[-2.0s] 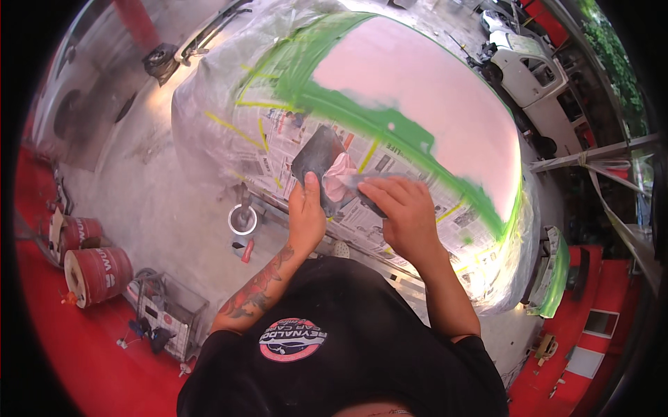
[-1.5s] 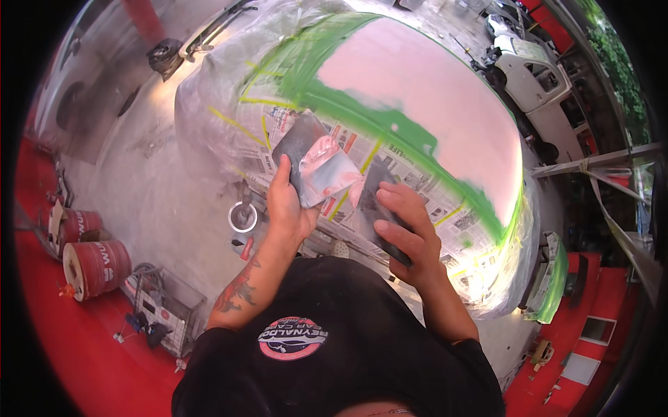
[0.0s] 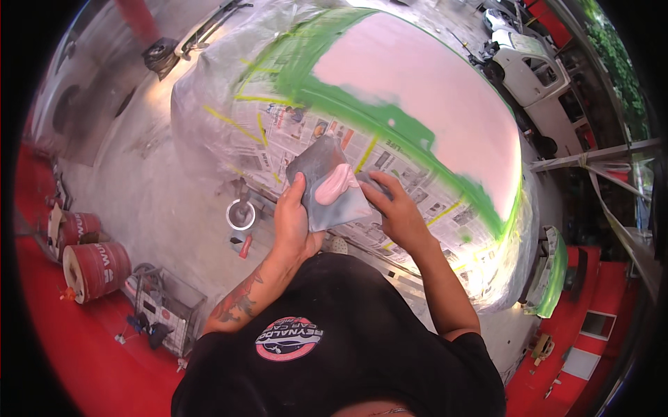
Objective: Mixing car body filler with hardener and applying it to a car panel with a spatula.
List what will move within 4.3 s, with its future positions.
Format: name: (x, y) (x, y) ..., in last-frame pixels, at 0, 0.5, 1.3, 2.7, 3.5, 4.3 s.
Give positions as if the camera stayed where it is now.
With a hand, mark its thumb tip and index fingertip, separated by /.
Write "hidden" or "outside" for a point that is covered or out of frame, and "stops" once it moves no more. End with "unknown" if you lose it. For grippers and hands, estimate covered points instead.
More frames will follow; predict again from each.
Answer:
metal mixing plate with pink filler: (328, 183) (315, 165) (298, 154) (300, 159) (329, 177) (311, 169)
metal spatula with black grip: (369, 185) (359, 189) (362, 204) (366, 213) (377, 167) (380, 177)
left hand: (298, 171)/(324, 167) (294, 175)/(315, 167) (268, 149)/(294, 147) (267, 152)/(293, 144) (308, 165)/(317, 179) (278, 170)/(305, 161)
right hand: (381, 206)/(357, 176) (384, 214)/(360, 180) (375, 230)/(346, 218) (375, 240)/(357, 232) (393, 194)/(363, 169) (386, 192)/(374, 161)

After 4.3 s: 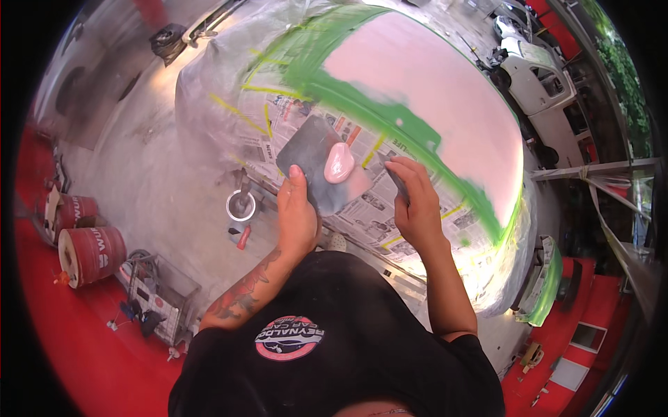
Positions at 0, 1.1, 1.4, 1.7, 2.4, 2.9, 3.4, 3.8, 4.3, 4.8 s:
metal mixing plate with pink filler: (323, 165) (333, 162) (331, 161) (336, 171) (339, 159) (338, 175) (324, 165) (331, 170) (332, 152) (336, 160)
metal spatula with black grip: (392, 177) (377, 177) (378, 187) (378, 186) (364, 189) (372, 182) (396, 180) (361, 175) (367, 185) (364, 177)
left hand: (290, 164)/(316, 156) (313, 171)/(336, 179) (303, 160)/(332, 151) (303, 159)/(331, 155) (324, 157)/(332, 169) (309, 161)/(334, 158) (295, 155)/(317, 160) (294, 183)/(328, 158) (304, 178)/(327, 155) (295, 151)/(333, 155)
right hand: (397, 192)/(388, 161) (397, 202)/(379, 167) (393, 214)/(369, 185) (386, 208)/(368, 182) (377, 212)/(345, 196) (371, 211)/(361, 183) (401, 203)/(387, 171) (370, 198)/(354, 166) (348, 209)/(341, 179) (376, 200)/(344, 183)

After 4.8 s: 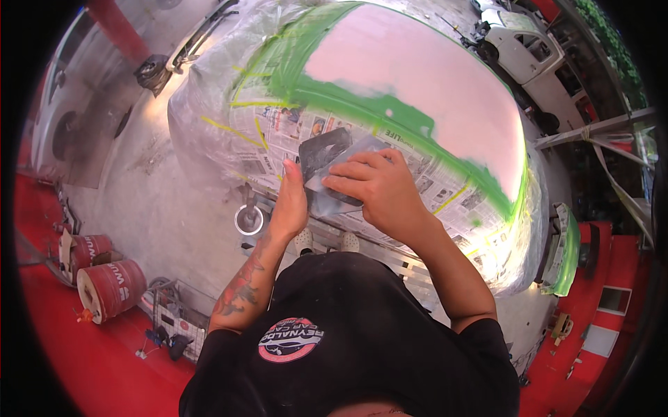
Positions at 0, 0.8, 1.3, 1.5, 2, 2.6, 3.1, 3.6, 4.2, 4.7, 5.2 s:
metal mixing plate with pink filler: (323, 161) (323, 171) (332, 178) (318, 164) (320, 177) (312, 162) (320, 164) (308, 165) (313, 174) (287, 160) (302, 162)
metal spatula with black grip: (350, 173) (370, 185) (385, 152) (350, 186) (354, 184) (347, 188) (366, 178) (351, 192) (381, 157) (345, 200) (361, 188)
left hand: (280, 159)/(320, 157) (290, 162)/(315, 155) (313, 169)/(322, 177) (301, 165)/(314, 176) (288, 168)/(315, 160) (292, 171)/(313, 184) (301, 165)/(317, 180) (281, 160)/(305, 150) (281, 166)/(305, 167) (257, 158)/(280, 148) (272, 160)/(290, 151)
right hand: (365, 194)/(330, 182) (378, 199)/(362, 171) (397, 168)/(370, 152) (364, 210)/(328, 201) (359, 211)/(343, 185) (378, 211)/(346, 186) (376, 206)/(346, 189) (358, 220)/(340, 195) (390, 184)/(375, 153) (359, 230)/(331, 219) (359, 201)/(355, 176)

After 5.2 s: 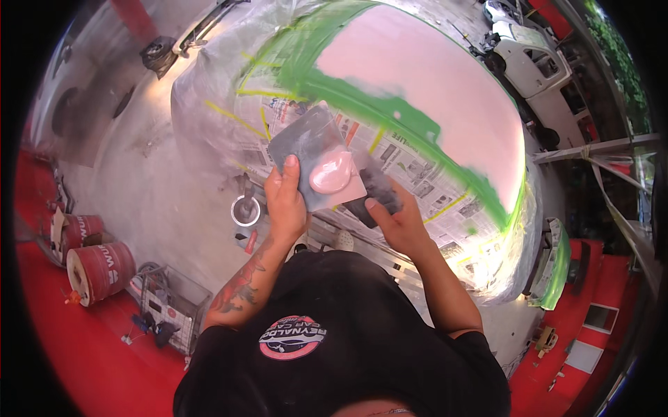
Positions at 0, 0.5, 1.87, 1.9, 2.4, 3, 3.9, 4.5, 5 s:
metal mixing plate with pink filler: (316, 158) (315, 153) (305, 156) (310, 161) (305, 171) (278, 158) (311, 76) (319, 89) (339, 68)
metal spatula with black grip: (373, 190) (353, 200) (370, 202) (372, 201) (402, 189) (394, 142) (368, 126) (374, 115) (360, 73)
left hand: (287, 153)/(303, 146) (295, 143)/(307, 155) (277, 151)/(300, 145) (281, 154)/(304, 148) (274, 163)/(293, 158) (254, 149)/(272, 146) (296, 73)/(302, 74) (303, 84)/(311, 86) (331, 64)/(341, 71)
right hand: (370, 202)/(367, 177) (360, 225)/(329, 217) (371, 232)/(349, 213) (371, 235)/(354, 214) (401, 198)/(396, 175) (397, 139)/(409, 125) (372, 126)/(377, 117) (380, 113)/(384, 107) (371, 81)/(357, 70)

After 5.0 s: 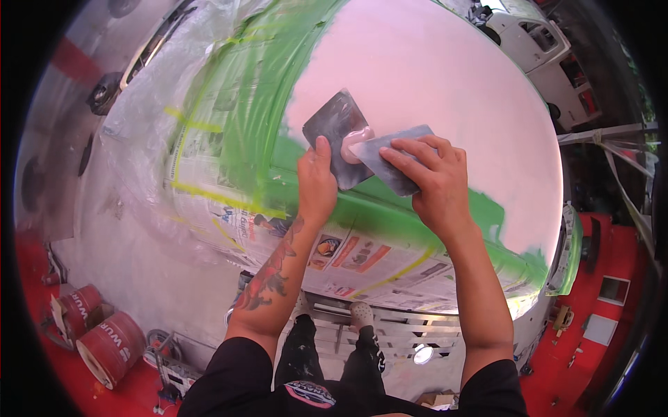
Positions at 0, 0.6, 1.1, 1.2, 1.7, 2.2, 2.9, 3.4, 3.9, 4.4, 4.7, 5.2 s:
metal mixing plate with pink filler: (338, 137) (276, 34) (272, 40) (270, 41) (269, 42) (273, 42) (273, 41) (280, 39) (318, 40) (313, 39) (279, 39) (281, 41)
metal spatula with black grip: (394, 157) (442, 103) (343, 63) (334, 70) (330, 60) (331, 55) (376, 74) (431, 102) (434, 71) (346, 47) (378, 48) (339, 39)
left hand: (321, 135)/(341, 138) (246, 50)/(258, 30) (239, 54)/(251, 40) (238, 54)/(251, 42) (237, 54)/(249, 41) (241, 48)/(257, 38) (245, 43)/(263, 45) (250, 38)/(263, 40) (290, 32)/(303, 37) (296, 32)/(320, 32) (248, 43)/(262, 37) (243, 45)/(257, 38)
right hand: (417, 176)/(386, 154) (468, 139)/(450, 105) (369, 59)/(343, 58) (364, 65)/(338, 65) (363, 50)/(333, 54) (364, 43)/(331, 50) (410, 73)/(375, 79) (457, 111)/(428, 108) (452, 78)/(430, 65) (381, 52)/(339, 47) (406, 47)/(375, 46) (361, 31)/(338, 35)

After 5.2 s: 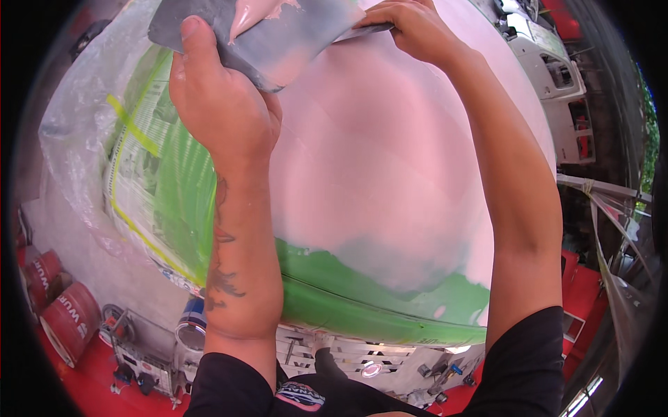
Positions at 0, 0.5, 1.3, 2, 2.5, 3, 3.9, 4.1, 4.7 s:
metal mixing plate with pink filler: (256, 23) (261, 31) (261, 20) (285, 50) (279, 69) (271, 68) (262, 16) (260, 13) (249, 22)
metal spatula with black grip: (360, 30) (377, 42) (503, 156) (365, 60) (301, 97) (354, 120) (469, 222) (484, 237) (475, 110)
left hand: (175, 30)/(213, 11) (184, 19)/(218, 6) (193, 14)/(224, 10) (184, 23)/outside (175, 27)/outside (182, 17)/outside (198, 10)/(223, 19) (194, 14)/(221, 17) (177, 23)/(216, 15)
right hand: (399, 28)/(361, 24) (417, 48)/(373, 39) (524, 178)/(497, 164) (416, 62)/(367, 55) (342, 81)/(308, 88) (399, 127)/(344, 128) (492, 248)/(459, 230) (501, 259)/(474, 245) (509, 134)/(473, 105)

